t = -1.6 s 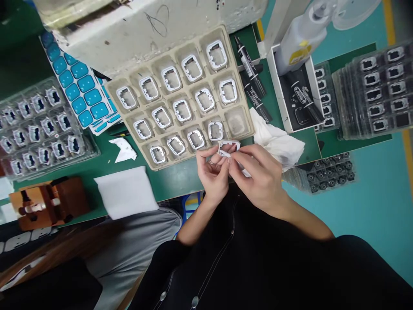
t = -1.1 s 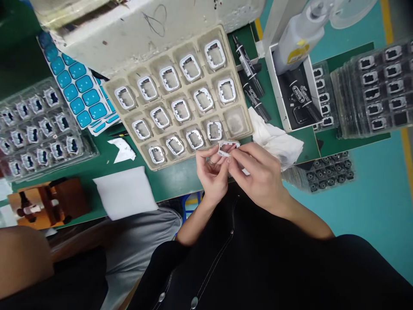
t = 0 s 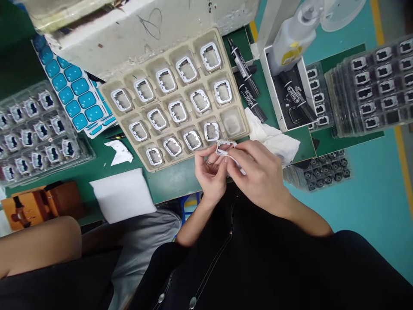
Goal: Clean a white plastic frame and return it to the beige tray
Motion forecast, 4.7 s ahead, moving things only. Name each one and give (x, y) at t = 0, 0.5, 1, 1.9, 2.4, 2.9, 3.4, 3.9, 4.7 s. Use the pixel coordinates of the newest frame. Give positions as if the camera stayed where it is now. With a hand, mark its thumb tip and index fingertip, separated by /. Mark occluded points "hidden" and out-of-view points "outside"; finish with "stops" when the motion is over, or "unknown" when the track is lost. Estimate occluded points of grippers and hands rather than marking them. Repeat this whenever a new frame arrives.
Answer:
white plastic frame: (226, 148) (224, 147) (222, 148) (220, 151) (219, 153) (220, 154) (222, 153) (223, 154) (212, 155)
white cleaning cloth: (241, 170) (229, 171) (227, 172) (226, 177) (225, 178) (225, 176) (227, 178) (228, 177) (236, 170)
left hand: (231, 157)/(215, 151) (232, 156)/(215, 150) (229, 157)/(212, 153) (232, 158)/(208, 156) (231, 157)/(204, 161) (233, 161)/(205, 161) (233, 158)/(206, 162) (233, 159)/(208, 159) (222, 159)/(202, 153)
right hand: (234, 156)/(227, 156) (234, 158)/(229, 162) (229, 159)/(224, 161) (232, 166)/(227, 166) (231, 168)/(224, 165) (230, 168)/(224, 168) (232, 168)/(228, 174) (234, 168)/(233, 176) (244, 161)/(237, 155)

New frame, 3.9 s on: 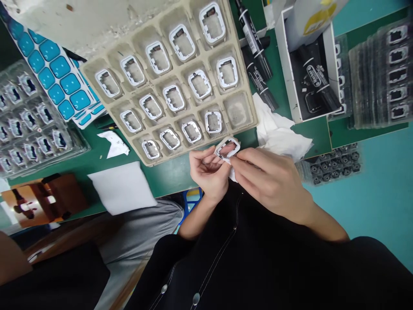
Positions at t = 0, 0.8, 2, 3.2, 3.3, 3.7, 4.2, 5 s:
white plastic frame: (227, 148) (215, 150) (189, 131) (192, 124) (191, 125) (189, 124) (184, 127) (200, 146)
white cleaning cloth: (232, 174) (241, 167) (229, 163) (240, 162) (241, 162) (241, 159) (234, 161) (233, 165)
metal tweezers: hidden (263, 162) (247, 157) (266, 151) (266, 151) (275, 154) (249, 143) (240, 151)
left hand: (238, 155)/(210, 154) (225, 156)/(203, 147) (185, 137)/(190, 127) (191, 131)/(192, 121) (191, 131)/(192, 122) (186, 130)/(190, 122) (171, 136)/(188, 123) (187, 168)/(194, 134)
right hand: (239, 164)/(237, 173) (250, 157)/(243, 152) (239, 159)/(233, 146) (269, 155)/(259, 145) (264, 156)/(261, 151) (268, 154)/(260, 145) (256, 152)/(241, 140) (247, 154)/(233, 150)

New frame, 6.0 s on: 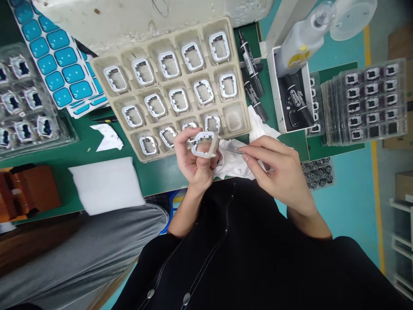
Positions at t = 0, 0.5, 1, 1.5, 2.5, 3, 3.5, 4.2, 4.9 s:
white plastic frame: (205, 145) (207, 138) (210, 161) (205, 155) (209, 157) (211, 161) (228, 179) (237, 180) (236, 185)
white cleaning cloth: (232, 161) (233, 162) (238, 160) (233, 163) (231, 162) (235, 162) (240, 159) (240, 156) (241, 160)
metal tweezers: (239, 152) (238, 150) (251, 154) (243, 154) (248, 158) (246, 157) hidden hidden hidden
left hand: (197, 161)/(197, 135) (204, 156)/(196, 130) (211, 177)/(200, 147) (200, 172)/(198, 148) (204, 171)/(205, 149) (207, 176)/(204, 151) (230, 196)/(209, 158) (246, 204)/(228, 168) (244, 212)/(230, 178)
right hand: (246, 155)/(235, 154) (248, 155)/(237, 152) (246, 153)/(241, 152) (243, 157)/(237, 156) (244, 158)/(242, 152) (246, 160)/(241, 141) (245, 159)/(238, 152) (245, 160)/(241, 160) (242, 156)/(242, 153)

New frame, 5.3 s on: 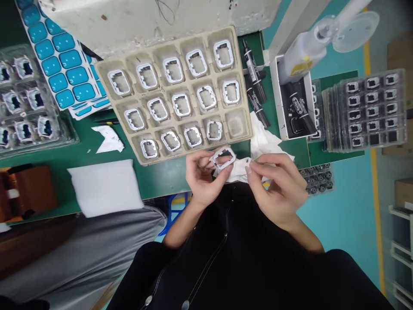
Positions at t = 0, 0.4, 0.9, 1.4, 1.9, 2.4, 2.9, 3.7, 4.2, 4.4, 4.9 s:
white cleaning cloth: (239, 170) (233, 169) (231, 167) (231, 165) (230, 167) (229, 174) (229, 175) (252, 163) (255, 151) (258, 148) (258, 153)
metal tweezers: hidden hidden hidden hidden hidden hidden hidden (271, 149) (270, 124) (279, 116) hidden
left hand: (234, 167)/(213, 157) (238, 172)/(219, 153) (237, 173)/(220, 153) (235, 174)/(220, 153) (233, 171)/(221, 151) (233, 170)/(222, 151) (232, 168)/(220, 151) (232, 168)/(217, 150) (228, 170)/(219, 146) stops
right hand: (251, 167)/(248, 169) (237, 171)/(225, 171) (235, 171)/(225, 174) (234, 171)/(226, 171) (233, 170)/(225, 172) (234, 169)/(226, 167) (234, 171)/(225, 167) (268, 155)/(266, 149) (275, 136)/(265, 122) (282, 127)/(274, 110) (273, 126)/(269, 114)

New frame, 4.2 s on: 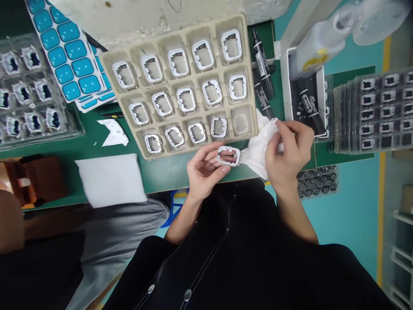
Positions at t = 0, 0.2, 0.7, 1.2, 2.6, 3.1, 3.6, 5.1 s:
white plastic frame: (228, 156) (228, 157) (229, 153) (228, 152) (219, 155) (222, 160) (225, 162) (231, 167)
white cleaning cloth: (259, 151) (263, 148) (262, 153) (267, 153) (264, 151) (253, 153) (245, 160) (249, 164)
metal tweezers: (277, 123) (286, 116) hidden hidden (301, 93) (288, 103) (271, 116) (271, 116)
left hand: (232, 169)/(223, 144) (233, 169)/(224, 145) (231, 165)/(224, 142) (232, 164)/(224, 140) (217, 162)/(218, 139) (223, 164)/(226, 142) (226, 167)/(228, 139) (229, 171)/(237, 147)
right hand: (281, 136)/(272, 121) (289, 127)/(282, 109) (279, 126)/(276, 112) (293, 119)/(283, 113) (291, 102)/(297, 74) (248, 149)/(249, 120) (229, 175)/(219, 148) (227, 181)/(227, 158)

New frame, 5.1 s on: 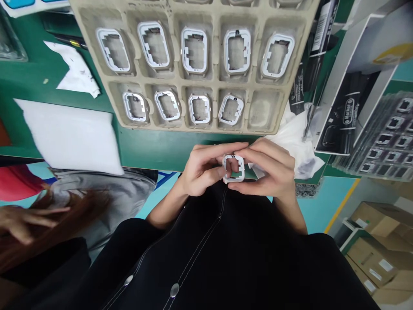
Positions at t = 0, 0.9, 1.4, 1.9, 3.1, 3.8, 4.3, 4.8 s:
white plastic frame: (234, 168) (239, 172) (248, 171) (247, 173) (243, 170) (239, 151) (267, 114) (266, 117)
white cleaning cloth: (257, 171) (259, 170) (264, 165) (264, 167) (264, 171) (273, 167) (268, 166) (268, 162)
left hand: (230, 173)/(248, 145) (233, 178)/(249, 128) (247, 209)/(253, 151) (247, 203)/(248, 160) (245, 193)/(243, 157) (245, 168)/(238, 138) (258, 121)/(272, 90) (157, 52)/(153, 29)
right hand: (224, 181)/(232, 157) (229, 191)/(239, 160) (231, 194)/(246, 155) (229, 195)/(245, 159) (241, 185)/(242, 153) (244, 166)/(254, 138) (270, 152)/(263, 154) (297, 140)/(287, 131)

